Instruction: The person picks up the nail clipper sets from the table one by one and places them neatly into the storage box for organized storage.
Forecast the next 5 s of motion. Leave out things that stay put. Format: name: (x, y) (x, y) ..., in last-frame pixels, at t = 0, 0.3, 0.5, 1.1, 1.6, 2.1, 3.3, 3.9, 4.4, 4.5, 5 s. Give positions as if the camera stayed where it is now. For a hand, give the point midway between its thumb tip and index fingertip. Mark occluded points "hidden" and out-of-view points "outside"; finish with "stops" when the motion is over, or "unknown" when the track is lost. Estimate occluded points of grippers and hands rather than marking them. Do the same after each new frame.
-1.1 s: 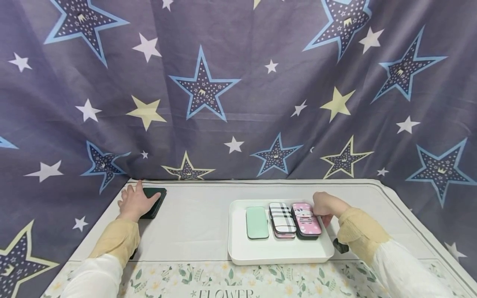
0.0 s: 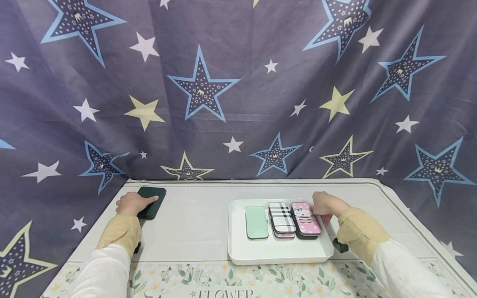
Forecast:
dark green nail clipper case: (148, 203) (149, 201) (149, 201) (149, 202) (153, 199) (157, 196) (214, 185) (240, 198) (253, 210) (254, 212) (258, 217)
left hand: (140, 197) (139, 195) (138, 195) (132, 197) (134, 195) (140, 194) (203, 180) (228, 195) (242, 206) (243, 208) (246, 213)

